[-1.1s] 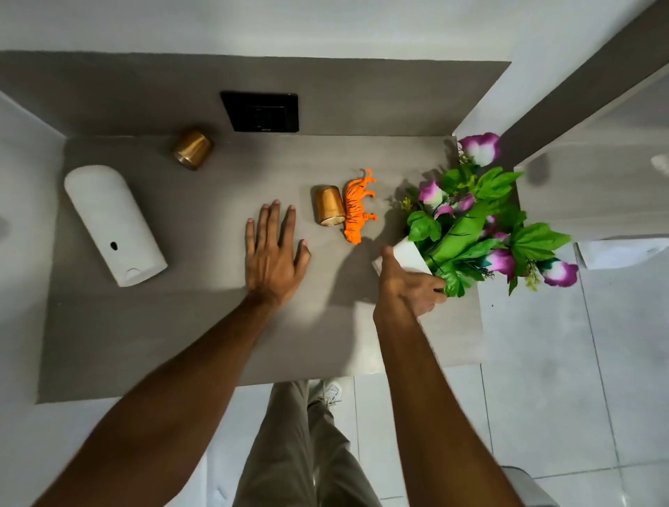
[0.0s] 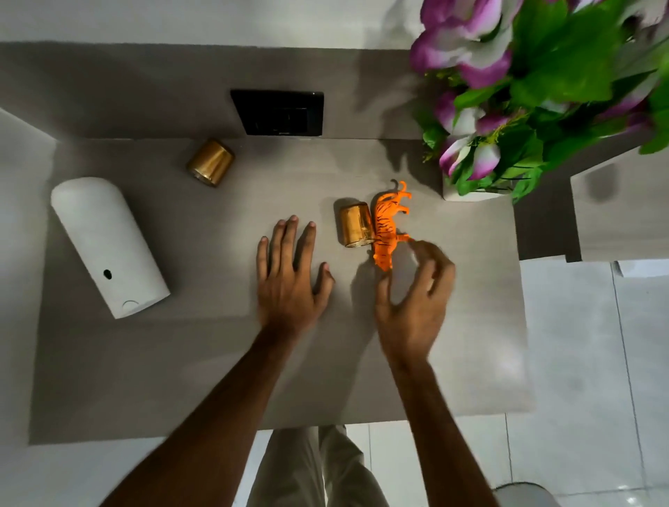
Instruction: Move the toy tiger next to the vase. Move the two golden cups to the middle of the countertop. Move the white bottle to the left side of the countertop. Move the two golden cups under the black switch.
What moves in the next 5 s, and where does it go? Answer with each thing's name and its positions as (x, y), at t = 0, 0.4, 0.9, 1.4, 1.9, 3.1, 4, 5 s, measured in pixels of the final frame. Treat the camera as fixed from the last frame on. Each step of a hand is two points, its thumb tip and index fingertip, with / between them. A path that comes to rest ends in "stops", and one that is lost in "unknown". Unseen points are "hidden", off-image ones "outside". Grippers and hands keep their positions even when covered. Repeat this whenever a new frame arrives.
orange toy tiger: (388, 226) (399, 219) (409, 178) stops
golden candle cup: (355, 225) (355, 225) (355, 225) (360, 222) (330, 165) (322, 161) (322, 161) (341, 153)
golden candle cup: (211, 162) (211, 162) (211, 162) (197, 152) (240, 160) (239, 160) (239, 160) (229, 147)
white bottle-shaped dispenser: (110, 247) (110, 247) (110, 247) (110, 247) (110, 247) (10, 137) outside (7, 129)
left hand: (321, 263)/(304, 221) (322, 263)/(303, 221) (304, 254)/(292, 221) (205, 162)/(159, 142) (247, 173)/(224, 120) (27, 98)/outside (88, 153)/(37, 169) (249, 167)/(221, 163)
right hand: (391, 270)/(419, 245) (393, 256)/(405, 240) (413, 212)/(426, 202) (341, 226)/(381, 214) (314, 171)/(352, 131) (181, 258)/(183, 214) (185, 258)/(184, 212) (326, 168)/(357, 156)

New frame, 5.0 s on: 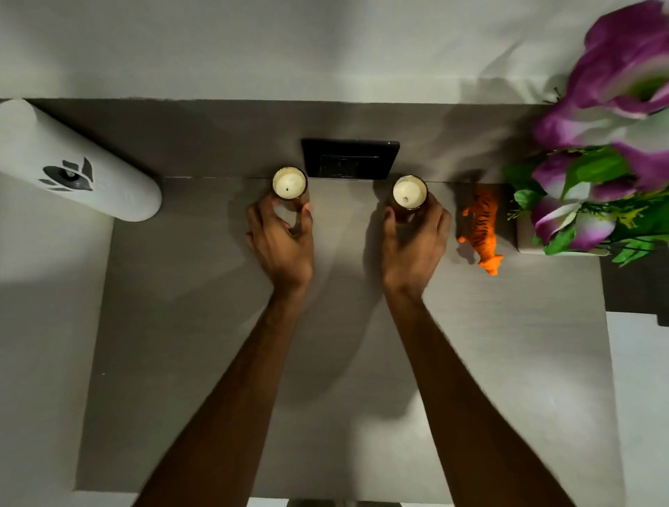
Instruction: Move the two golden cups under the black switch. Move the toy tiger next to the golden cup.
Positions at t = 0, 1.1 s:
golden candle cup: (409, 197) (398, 184)
left hand: (307, 206)/(277, 200) (395, 300)/(377, 254)
right hand: (388, 210)/(422, 198) (478, 244)/(492, 228)

